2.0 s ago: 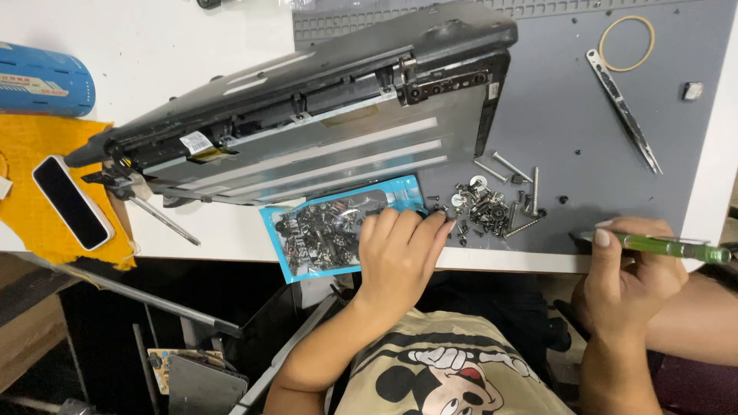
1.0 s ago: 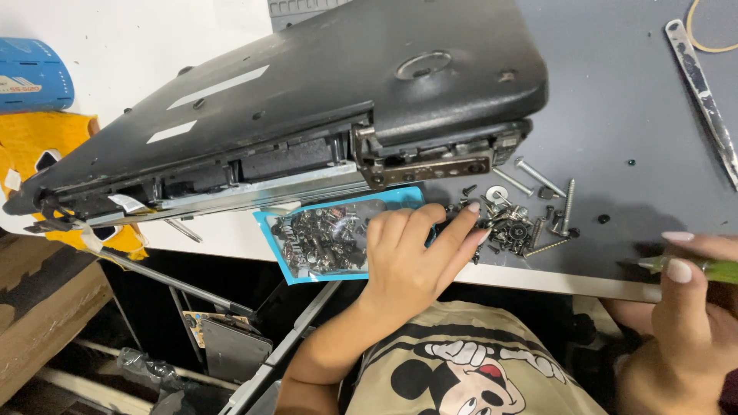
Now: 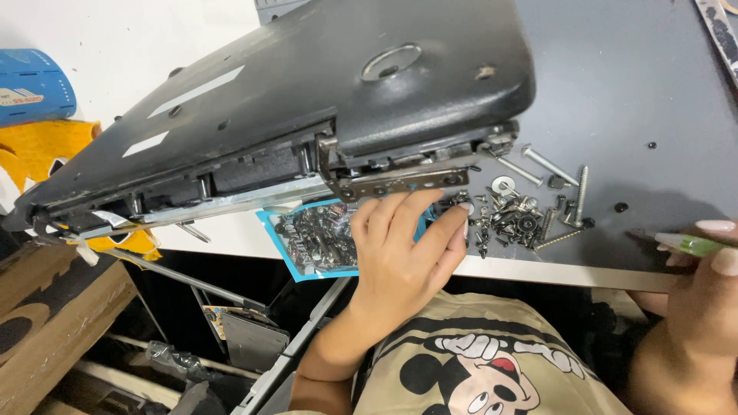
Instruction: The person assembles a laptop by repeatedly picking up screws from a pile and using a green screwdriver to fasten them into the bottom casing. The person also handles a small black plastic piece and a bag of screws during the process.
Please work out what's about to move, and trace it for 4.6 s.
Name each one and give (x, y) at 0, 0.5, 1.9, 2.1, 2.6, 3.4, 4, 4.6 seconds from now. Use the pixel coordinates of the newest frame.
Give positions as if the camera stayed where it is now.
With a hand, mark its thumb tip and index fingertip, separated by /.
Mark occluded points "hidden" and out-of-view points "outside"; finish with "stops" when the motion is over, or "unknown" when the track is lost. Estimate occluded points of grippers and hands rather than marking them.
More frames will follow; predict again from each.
green screwdriver: (690, 244) (690, 244) (683, 246) (679, 246) (683, 247) (654, 356) (621, 395) (606, 388)
small black screw: hidden hidden hidden hidden hidden (525, 335) (499, 367) (487, 354)
left hand: (457, 219)/(461, 215) (462, 247)/(482, 232) (466, 238)/(472, 232) (470, 238)/(472, 235) (481, 239)/(479, 232) (510, 326)/(512, 318) (487, 364)/(492, 354) (483, 369)/(474, 343)
right hand: (731, 256)/(708, 232) (723, 252)/(702, 227) (718, 251)/(684, 226) (710, 250)/(680, 227) (710, 250)/(679, 227) (594, 360)/(590, 328) (566, 390)/(567, 365) (561, 381)/(563, 362)

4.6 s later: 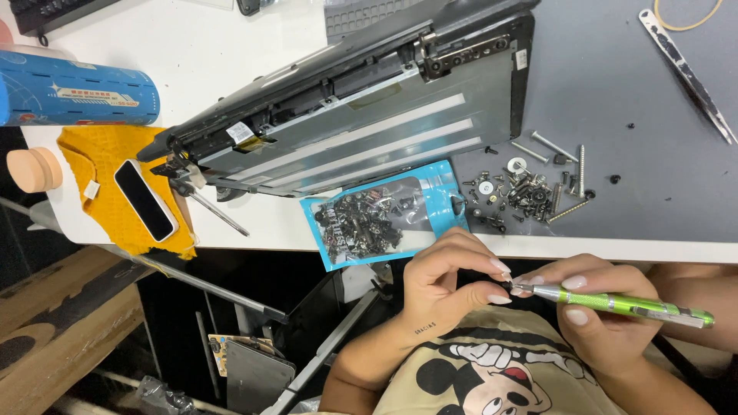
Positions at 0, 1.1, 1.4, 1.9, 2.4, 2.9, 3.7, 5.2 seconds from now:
green screwdriver: (611, 303) (593, 164) (535, 144) (483, 172) (458, 194) (473, 199) (546, 234) outside
black laptop: (352, 110) (305, 108) (284, 111) (262, 117) (249, 120) (238, 121) (192, 132) (322, 101)
small black screw: (507, 285) (483, 72) (446, 76) hidden hidden hidden hidden hidden
left hand: (506, 292)/(497, 269) (404, 47)/(413, 50) (342, 50)/(377, 63) (320, 54)/(354, 108) (314, 75)/(360, 78) (322, 81)/(372, 89) (327, 118)/(377, 103) (485, 218)/(482, 207)
right hand: (573, 305)/(573, 288) (536, 156)/(607, 106) (489, 153)/(560, 105) (437, 160)/(510, 116) (416, 160)/(471, 114) (426, 157)/(476, 116) (484, 213)/(561, 157) outside

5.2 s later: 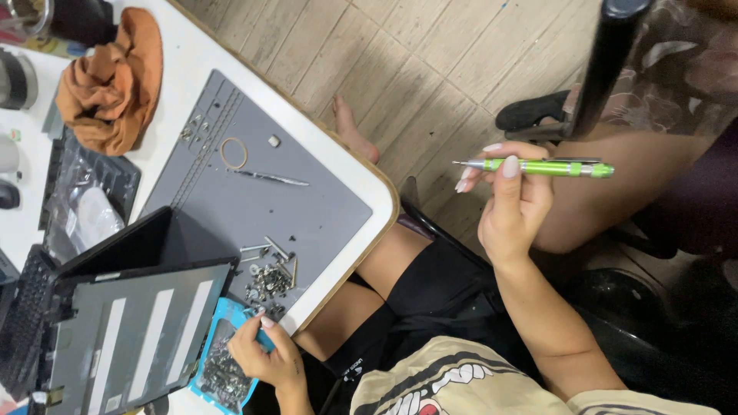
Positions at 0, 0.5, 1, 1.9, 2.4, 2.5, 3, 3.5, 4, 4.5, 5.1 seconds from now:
green screwdriver: (540, 167) (375, 215) (340, 222) (276, 317) (274, 316) (276, 314) (281, 321) (289, 300) (285, 293) (286, 261) (307, 223)
left hand: (261, 321)/(262, 314) (266, 331)/(264, 330) (243, 337)/(237, 342) (240, 330)/(233, 330) (238, 328)/(237, 318) (233, 331)/(235, 320) (239, 333)/(236, 327) (253, 313)/(246, 309) (248, 295)/(241, 290) (257, 300)/(246, 295) (246, 287)/(244, 280)
right hand: (511, 161)/(496, 156) (347, 213)/(353, 197) (316, 220)/(328, 208) (265, 316)/(264, 303) (263, 307)/(253, 300) (264, 303)/(252, 299) (270, 311)/(256, 308) (274, 295)/(277, 282) (270, 291)/(272, 276) (278, 256)/(282, 245) (320, 214)/(291, 213)

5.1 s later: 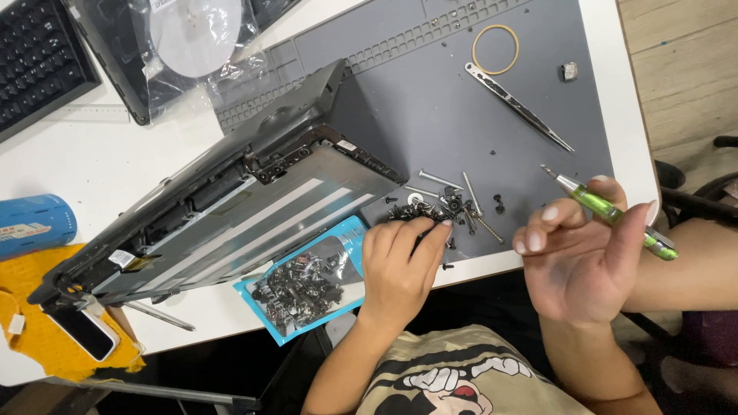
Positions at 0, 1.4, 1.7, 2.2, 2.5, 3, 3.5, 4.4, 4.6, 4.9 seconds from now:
green screwdriver: (611, 214) (577, 257) (552, 267) (546, 288) (535, 299) (538, 314) (541, 312) (492, 352) stops
small dark screw: hidden (457, 218) (462, 243) (445, 273) (431, 277) (445, 281) (434, 283) (405, 304) stops
left hand: (437, 232)/(446, 225) (446, 221)/(450, 219) (455, 250)/(453, 248) (437, 274)/(437, 270) (423, 285)/(421, 281) (441, 283)/(438, 282) (433, 289)/(430, 283) (395, 309)/(400, 296) (395, 310)/(403, 295) (401, 314)/(401, 296)
right hand: (644, 215)/(593, 189) (580, 261)/(532, 227) (538, 269)/(504, 244) (511, 286)/(491, 275) (498, 299)/(479, 284) (495, 315)/(477, 297) (503, 315)/(480, 297) (453, 347)/(451, 323) (454, 344)/(452, 320) (449, 346)/(448, 326)

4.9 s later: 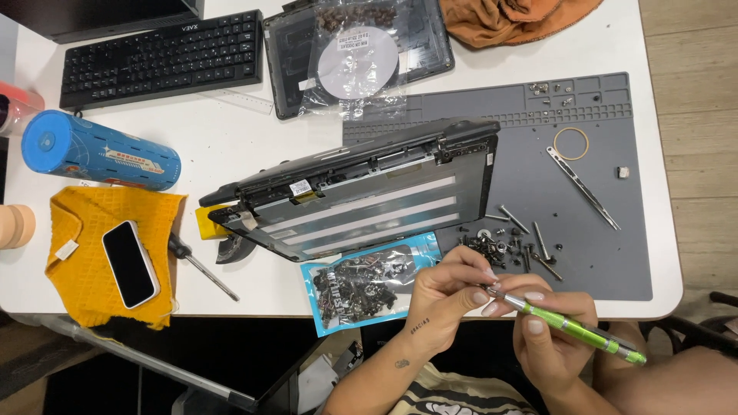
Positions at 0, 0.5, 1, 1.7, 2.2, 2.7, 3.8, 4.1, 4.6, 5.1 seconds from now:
green screwdriver: (570, 327) (557, 305) (561, 318) (545, 317) (555, 297) (533, 292) (574, 297) (573, 295) (570, 297) (580, 302)
small dark screw: (490, 289) (486, 271) hidden hidden hidden hidden hidden hidden hidden hidden
left hand: (488, 295)/(489, 282) (485, 277)/(481, 267) (450, 263)/(455, 263) (464, 267)/(472, 265) (444, 263)/(453, 263) (447, 267)/(449, 260) (475, 257)/(476, 256) (477, 252)/(480, 257) (455, 258)/(461, 255) (471, 266)/(473, 264)
right hand: (535, 320)/(536, 304) (531, 303)/(531, 286) (532, 296)/(532, 282) (524, 300)/(520, 300) (527, 275)/(538, 277) (513, 281)/(514, 274) (563, 284)/(550, 276) (563, 283)/(553, 276) (561, 287)/(551, 277) (569, 296)/(568, 277)

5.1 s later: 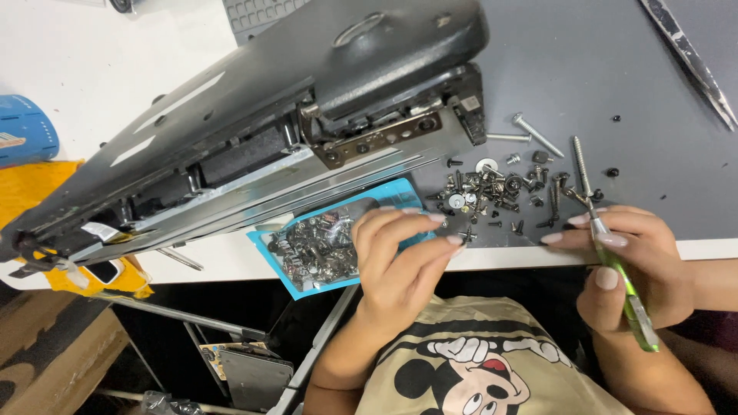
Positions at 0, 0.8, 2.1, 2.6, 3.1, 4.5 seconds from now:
green screwdriver: (623, 282) (582, 393) (561, 409) (577, 406) outside (544, 275)
black laptop: (271, 138) (271, 138) (271, 138) (237, 171) (230, 157) (234, 150)
small black screw: hidden (465, 358) (465, 338) (477, 240) (392, 188) hidden
left hand: (454, 240)/(456, 242) (456, 351)/(457, 341) (456, 369)/(441, 333) (301, 292)/(245, 259) (191, 235)/(253, 177) (135, 163)/(226, 149)
right hand: (607, 270)/(611, 238) (550, 400)/(544, 378) (519, 391)/(529, 382) (512, 324)/(548, 347) (467, 387)/(556, 305) (455, 356)/(577, 181)

